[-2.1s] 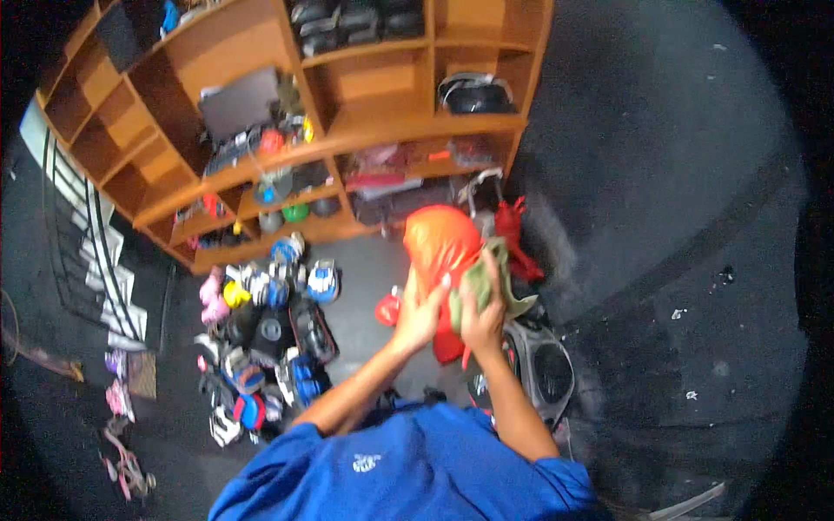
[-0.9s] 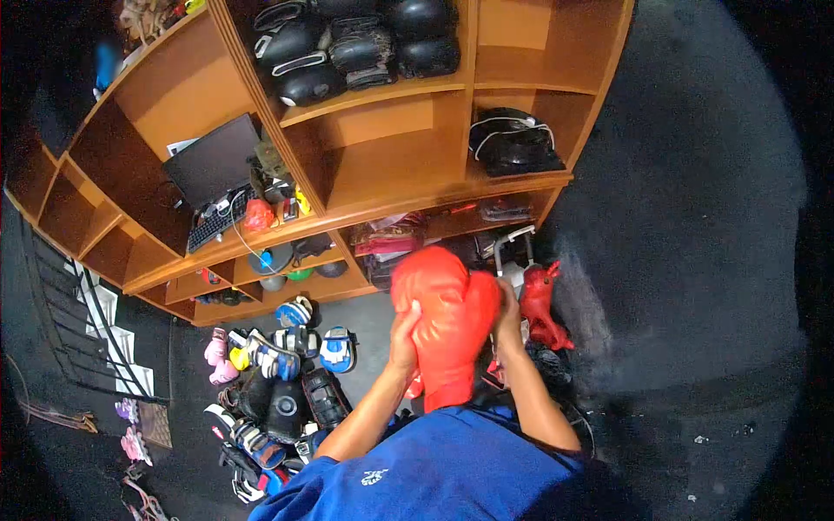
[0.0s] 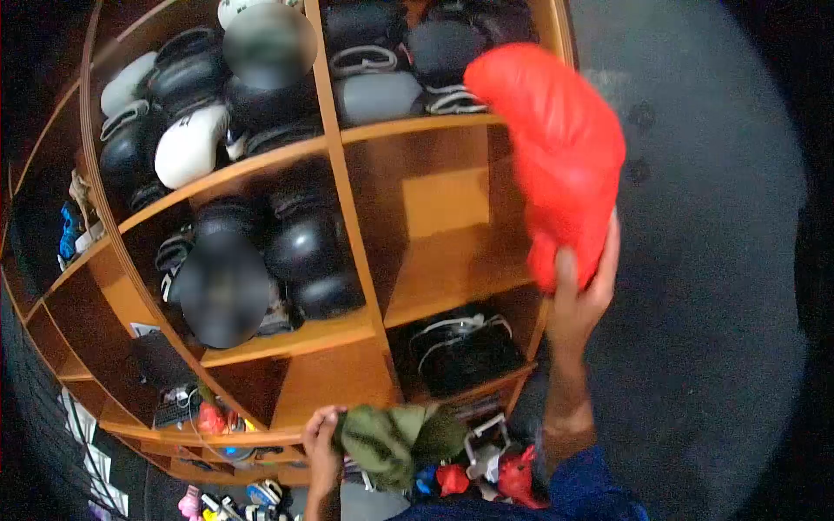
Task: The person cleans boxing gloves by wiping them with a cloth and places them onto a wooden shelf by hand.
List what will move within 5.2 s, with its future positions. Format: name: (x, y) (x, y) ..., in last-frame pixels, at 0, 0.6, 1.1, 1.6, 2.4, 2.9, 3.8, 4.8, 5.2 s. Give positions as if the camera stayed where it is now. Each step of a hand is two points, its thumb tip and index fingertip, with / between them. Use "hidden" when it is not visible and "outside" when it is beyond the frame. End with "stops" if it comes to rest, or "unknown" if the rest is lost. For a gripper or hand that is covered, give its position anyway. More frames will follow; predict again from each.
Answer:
plain red boxing glove: (560, 156) outside (414, 1) (418, 6) hidden hidden hidden hidden hidden
plain red boxing glove: (452, 479) (452, 479) (452, 479) (452, 479) (452, 479) (452, 479) outside outside outside
green cloth: (391, 440) (331, 454) (339, 461) (338, 465) outside outside outside outside outside
left hand: (332, 416)/(340, 414) (296, 451)/(304, 447) (304, 455)/(314, 450) (297, 462)/(305, 454) outside outside outside outside outside
right hand: (567, 249)/(607, 215) outside (420, 6)/outside (416, 1)/outside (389, 445)/(387, 444) (456, 512)/(460, 508) outside outside outside

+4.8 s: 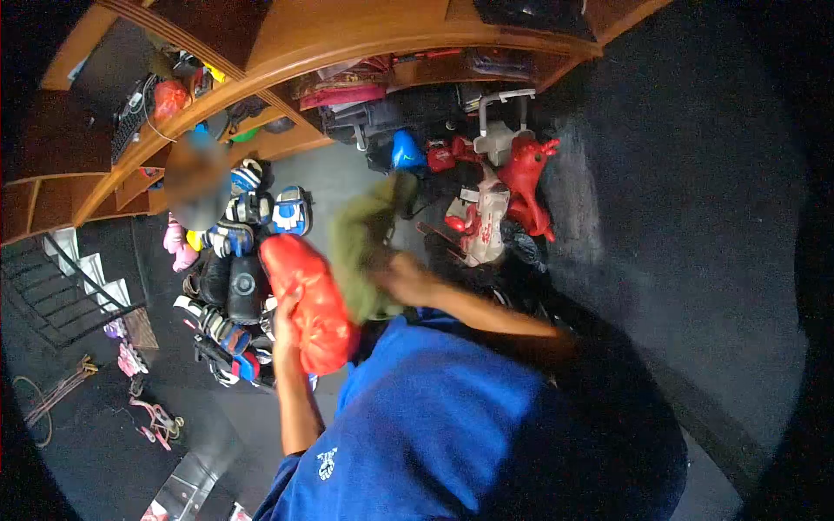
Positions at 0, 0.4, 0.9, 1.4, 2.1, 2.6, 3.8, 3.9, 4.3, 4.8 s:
plain red boxing glove: (310, 302) (352, 313) (369, 301) (359, 336) (276, 289) (328, 301) (271, 284) (276, 288) (258, 281) (305, 282)
green cloth: (367, 247) (330, 254) (382, 192) (434, 206) (374, 260) (399, 189) (343, 292) (345, 305) (433, 282) (359, 290)
left hand: (296, 293)/(304, 279) (327, 281)/(335, 267) (351, 290)/(362, 275) (336, 322)/(325, 273) (252, 305)/(255, 250) (300, 279)/(325, 261) (289, 292)/(261, 259) (272, 283)/(253, 250) (211, 271)/(239, 247) (290, 274)/(300, 235)
right hand: (370, 271)/(355, 246) (345, 269)/(340, 233) (383, 210)/(362, 207) (407, 233)/(404, 211) (380, 298)/(366, 271) (371, 212)/(363, 179) (357, 268)/(333, 253) (360, 282)/(341, 275) (451, 250)/(449, 227) (358, 298)/(359, 259)

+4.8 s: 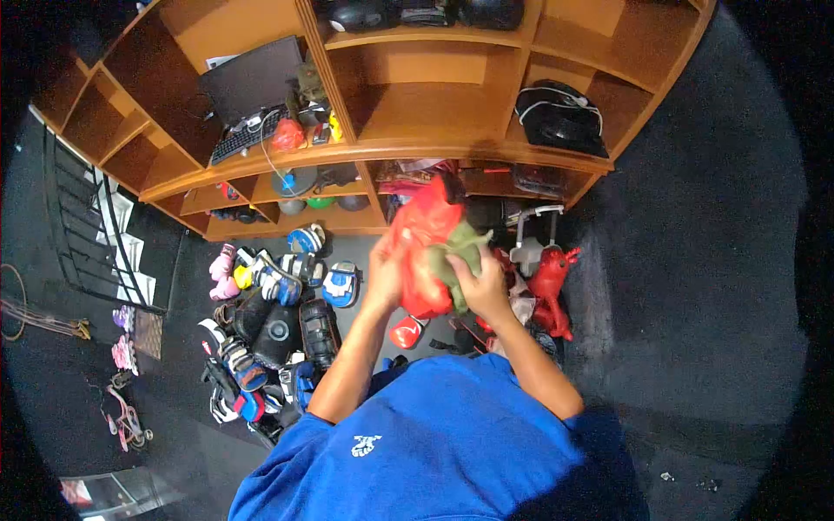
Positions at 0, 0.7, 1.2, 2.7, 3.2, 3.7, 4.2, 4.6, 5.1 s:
plain red boxing glove: (421, 247) (406, 265) (408, 266) (488, 183) hidden hidden outside (492, 45) (529, 74)
green cloth: (456, 258) (485, 302) (498, 255) (527, 254) hidden hidden (583, 40) (596, 36) (498, 49)
left hand: (416, 236)/(422, 223) (374, 239)/(394, 228) (381, 245)/(404, 237) (489, 167)/(521, 99) outside (483, 7)/outside outside outside (524, 55)/(524, 30)
right hand: (456, 260)/(459, 239) (484, 270)/(470, 265) (515, 221)/(504, 188) (534, 221)/(561, 168) unknown

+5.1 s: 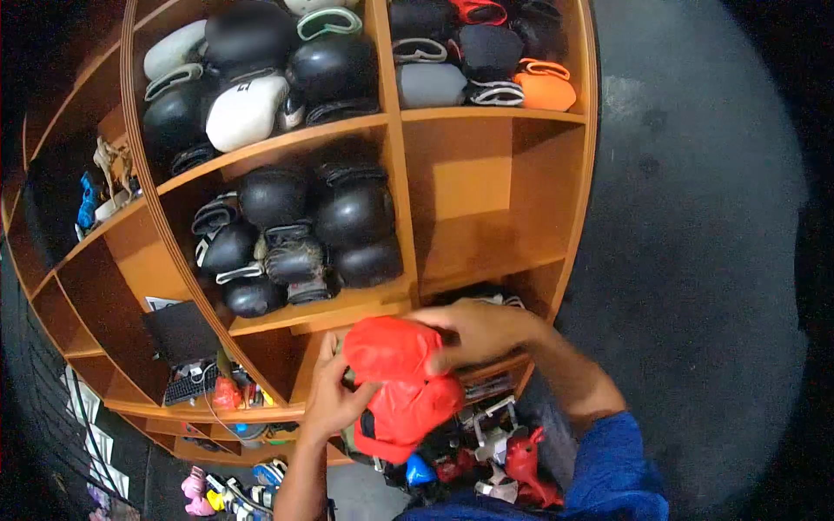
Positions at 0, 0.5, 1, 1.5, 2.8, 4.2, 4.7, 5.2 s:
plain red boxing glove: (397, 384) (489, 212) outside outside outside hidden hidden hidden
green cloth: (348, 391) (338, 363) (317, 384) (340, 383) (345, 424) outside outside outside
left hand: (380, 381)/(373, 350) (334, 368)/(310, 342) (303, 376)/(300, 374) (321, 379)/(323, 380) (319, 419)/(322, 419) outside outside outside
right hand: (428, 370)/(404, 315) (555, 218)/(546, 153) outside outside (576, 63)/(574, 50) outside outside outside

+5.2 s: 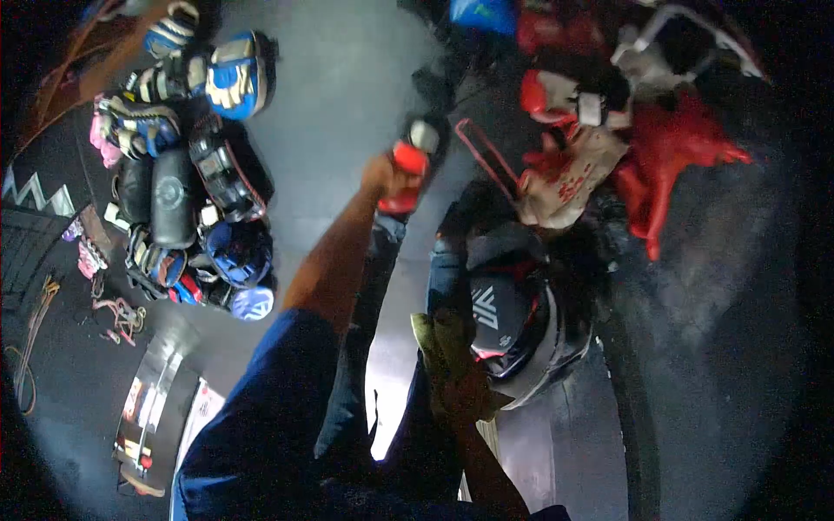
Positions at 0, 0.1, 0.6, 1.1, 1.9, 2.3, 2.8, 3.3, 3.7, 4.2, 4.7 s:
red boxing glove with black cuff and white logo: (408, 167) (429, 191) outside hidden hidden hidden hidden hidden hidden hidden hidden
green cloth: (446, 352) (457, 345) (591, 473) outside hidden hidden hidden hidden hidden hidden hidden
left hand: (412, 177)/(398, 161) (431, 214)/(426, 195) outside/(496, 513) unknown
right hand: (455, 370)/(473, 359) (467, 367)/(483, 356) (546, 511)/(605, 452) (722, 436)/(719, 386) unknown

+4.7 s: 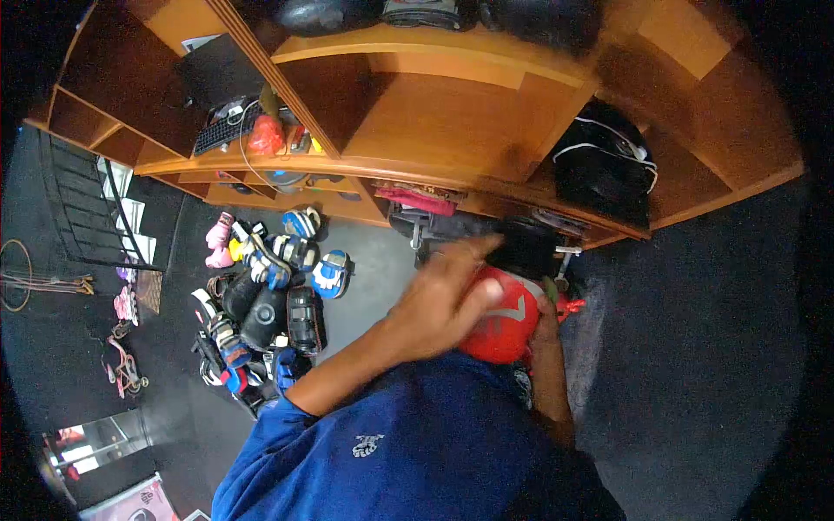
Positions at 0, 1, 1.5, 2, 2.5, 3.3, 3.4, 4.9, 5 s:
red boxing glove with black cuff and white logo: (504, 300) (468, 285) (452, 238) (454, 210) (432, 210) (470, 253) (473, 258) (458, 246) (465, 253)
green cloth: (550, 289) (529, 281) (545, 254) (433, 283) (434, 300) (520, 220) (513, 287) (516, 219) (503, 274)
left hand: (491, 293)/(491, 250) (432, 271)/(457, 261) (413, 226)/(461, 232) (424, 219)/(465, 225) (415, 210)/(451, 213) (465, 267)/(478, 261) (461, 269)/(477, 261) (458, 261)/(468, 244) (456, 265)/(469, 252)
right hand: (538, 299)/(523, 271) (498, 287)/(515, 256) (586, 259)/(564, 238) (417, 302)/(419, 273) (446, 327)/(445, 308) (512, 221)/(504, 219) (519, 215)/(498, 218) (486, 227)/(493, 210) (518, 193)/(500, 193)

